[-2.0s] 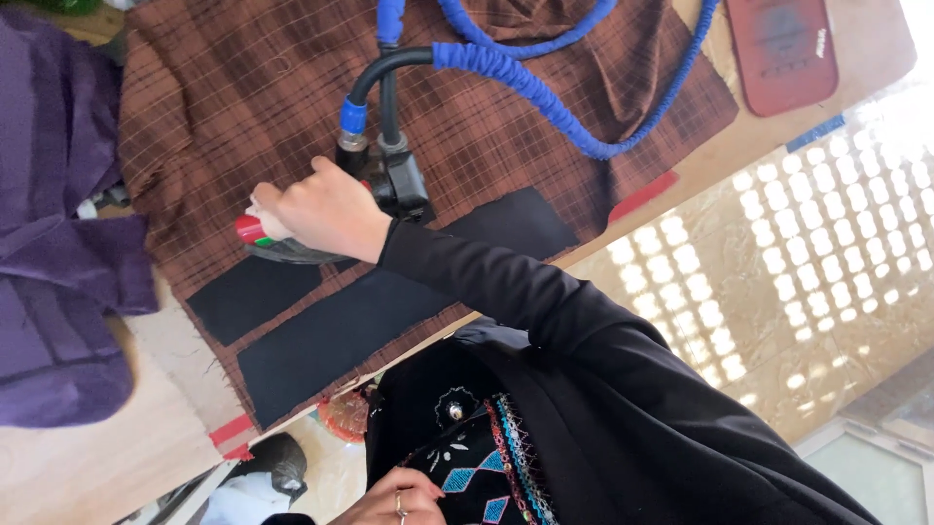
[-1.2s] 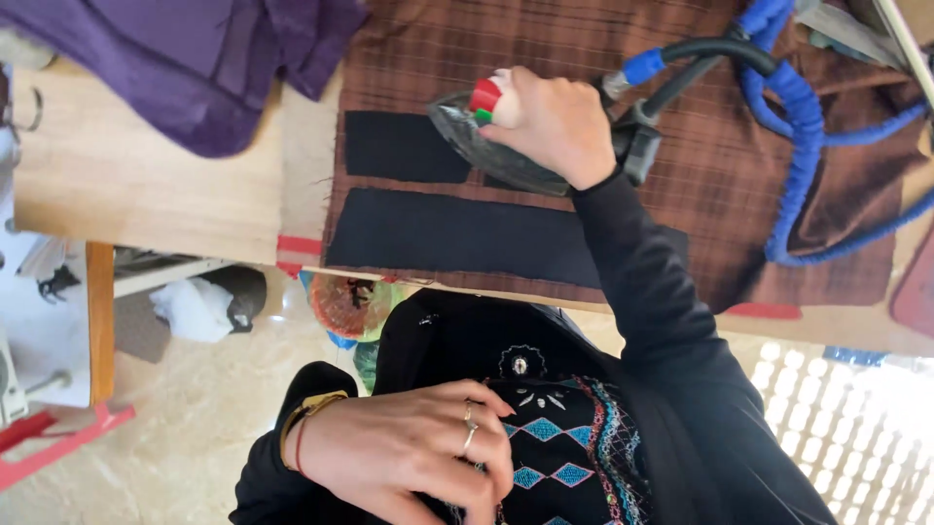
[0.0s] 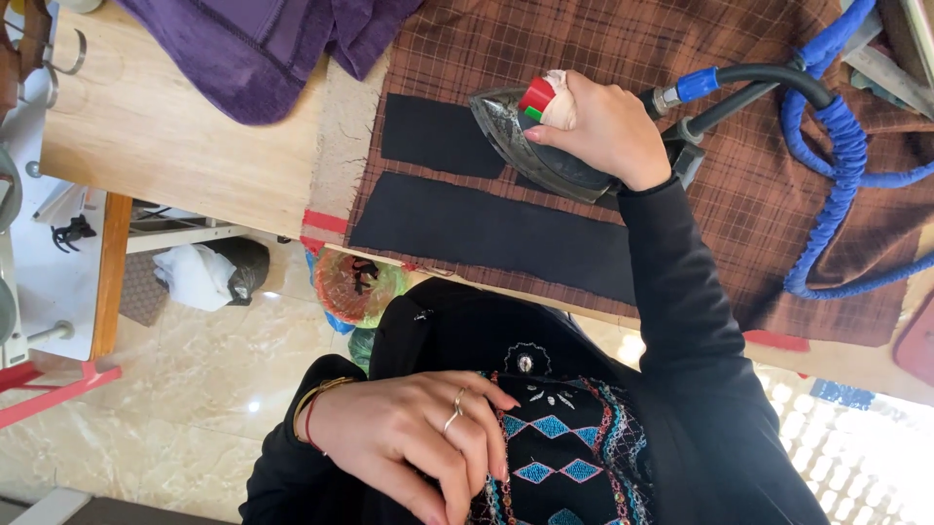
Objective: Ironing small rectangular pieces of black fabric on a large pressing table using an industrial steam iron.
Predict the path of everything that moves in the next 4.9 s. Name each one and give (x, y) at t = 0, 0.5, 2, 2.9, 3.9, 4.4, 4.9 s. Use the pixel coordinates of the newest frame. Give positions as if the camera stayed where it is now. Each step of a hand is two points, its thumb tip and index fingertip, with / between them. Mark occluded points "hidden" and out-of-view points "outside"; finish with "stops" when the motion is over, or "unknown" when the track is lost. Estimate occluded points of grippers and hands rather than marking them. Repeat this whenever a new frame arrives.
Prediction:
steam iron with red handle and blue hose: (578, 141) (581, 142) (561, 156) (556, 153) (553, 153) (559, 151) (552, 155)
left hand: (451, 524)/outside (454, 503)/(499, 491) (461, 279)/(449, 232) (443, 198)/(411, 150) (449, 212)/(422, 156) (454, 214)/(423, 163) (447, 207)/(411, 159)
right hand: (530, 135)/(558, 88) (547, 117)/(572, 97) (778, 40)/(687, 27) (526, 144)/(545, 120) (514, 123)/(530, 91) (514, 157)/(537, 104) (512, 173)/(531, 124)

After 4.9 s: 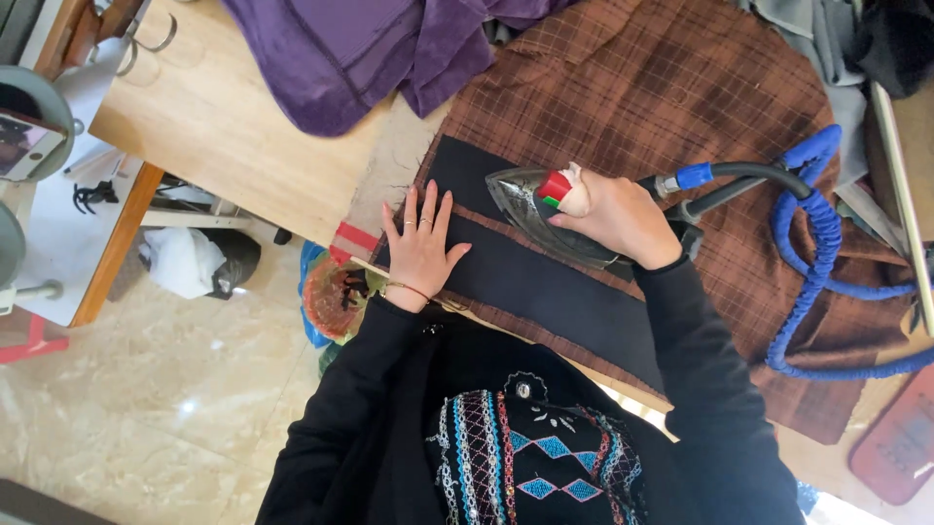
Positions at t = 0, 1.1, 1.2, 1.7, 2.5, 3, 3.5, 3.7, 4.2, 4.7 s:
steam iron with red handle and blue hose: (590, 216) (517, 169) (518, 168) (516, 181) (505, 179) (500, 175) (500, 186) stops
left hand: (472, 242)/(450, 192) (459, 241)/(433, 191) (457, 243)/(430, 192) (477, 303)/(471, 246) (496, 301)/(496, 266) (490, 314)/(496, 280) (486, 317)/(490, 281) (483, 313)/(487, 277) stops
right hand: (548, 224)/(571, 185) (478, 169)/(496, 128) (476, 164)/(495, 127) (480, 185)/(491, 159) (470, 171)/(487, 153) (470, 161)/(486, 154) (470, 177)/(480, 154) (469, 177)/(479, 149) (466, 180)/(474, 145) (466, 181)/(472, 144)

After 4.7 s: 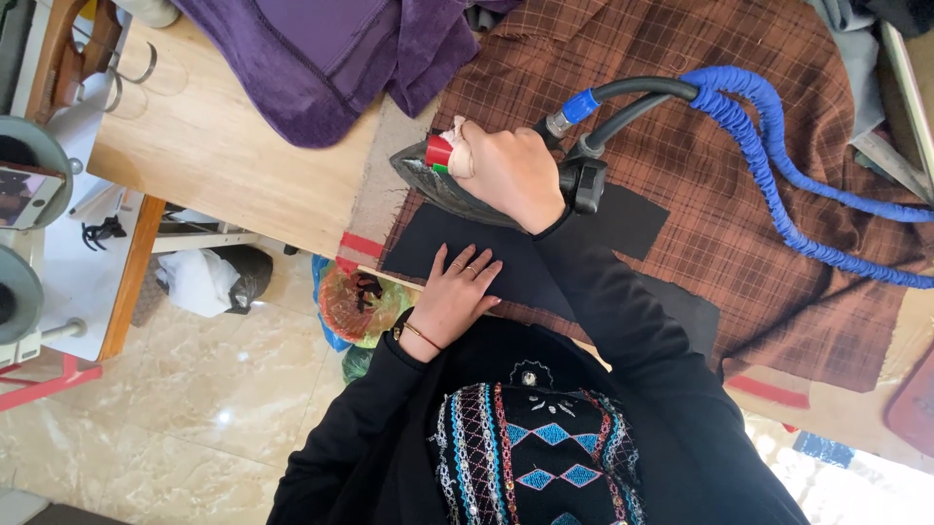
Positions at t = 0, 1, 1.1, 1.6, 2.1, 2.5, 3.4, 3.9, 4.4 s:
steam iron with red handle and blue hose: (493, 178) (494, 176) (494, 176) (495, 175) (497, 173) (514, 176) (516, 161) (509, 160) (512, 169)
right hand: (463, 176)/(465, 138) (459, 171)/(464, 131) (459, 172)/(464, 130) (460, 157)/(472, 126) (460, 157)/(479, 143) (474, 180)/(493, 152) (478, 155)/(494, 131) (470, 131)/(482, 94) (482, 146)/(484, 124)

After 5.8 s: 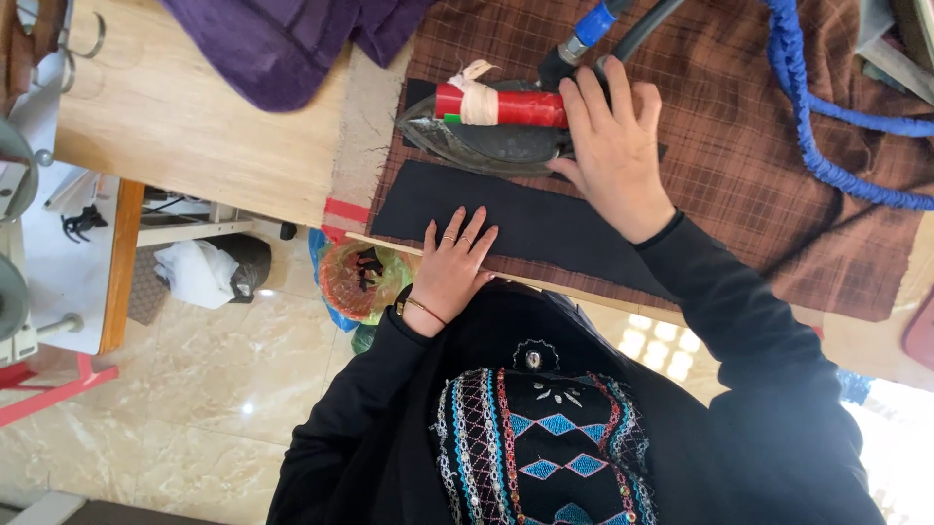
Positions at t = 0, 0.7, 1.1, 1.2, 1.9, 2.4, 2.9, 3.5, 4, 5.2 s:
steam iron with red handle and blue hose: (511, 125) (508, 121) (496, 104) (499, 106) (544, 128) (637, 170) (635, 162) (648, 154) (618, 166) (573, 125)
left hand: (490, 275)/(496, 229) (459, 241)/(440, 191) (466, 250)/(454, 196) (464, 252)/(454, 199) (470, 245)/(461, 193) (487, 239)/(474, 182) (495, 227)/(487, 172) (499, 217)/(488, 166) (494, 212)/(483, 177) (528, 265)/(540, 229)
right hand: (554, 161)/(565, 83) (467, 103)/(476, 81) (456, 86)/(458, 63) (462, 99)/(453, 73) (507, 109)/(508, 95) (604, 154)/(627, 139) (604, 139)/(625, 132) (614, 126)/(623, 91) (589, 140)/(589, 119) (539, 61)/(543, 55)

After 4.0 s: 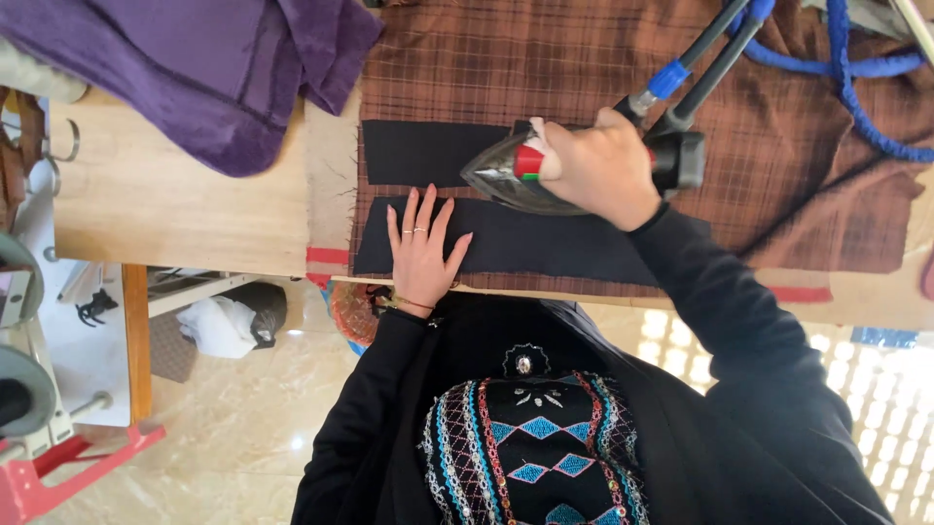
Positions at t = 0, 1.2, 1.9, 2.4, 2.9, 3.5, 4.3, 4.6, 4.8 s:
steam iron with red handle and blue hose: (578, 169) (523, 139) (551, 155) (592, 155) (592, 155) (601, 160) (610, 155) stops
left hand: (469, 233)/(453, 201) (513, 278)/(518, 241) (511, 283)/(515, 240) (502, 271)/(508, 244) (520, 272)/(533, 263) (620, 284)/(633, 244) (640, 295)/(646, 256) (577, 279)/(569, 245) (498, 270)/(469, 244)
right hand: (544, 149)/(541, 129) (476, 87)/(480, 79) (515, 140)/(518, 113) (564, 137)/(583, 126) (550, 138)/(569, 97) (542, 172)/(561, 116) (553, 166)/(570, 109) stops

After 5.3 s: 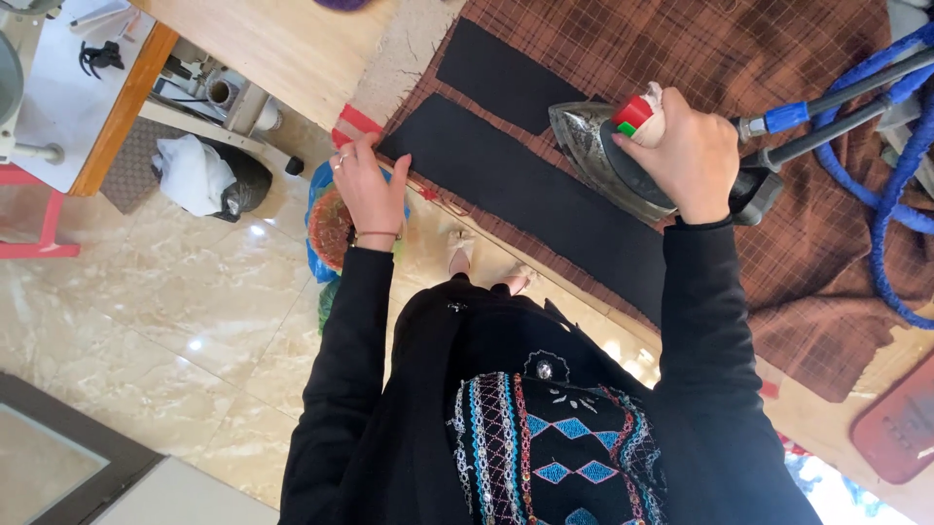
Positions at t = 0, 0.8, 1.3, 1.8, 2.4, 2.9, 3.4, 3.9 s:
steam iron with red handle and blue hose: (661, 157) (661, 157) (661, 160) (660, 146) (620, 149) (530, 77) (522, 63) (527, 61)
left hand: (405, 154)/(377, 142) (451, 165)/(429, 193) (437, 150)/(405, 189) (431, 153)/(396, 185) stops
right hand: (619, 132)/(661, 106) (621, 131)/(662, 108) (622, 128)/(662, 111) (644, 103)/(668, 86) (591, 119)/(608, 102) (496, 44)/(508, 10) (480, 30)/outside (483, 25)/outside

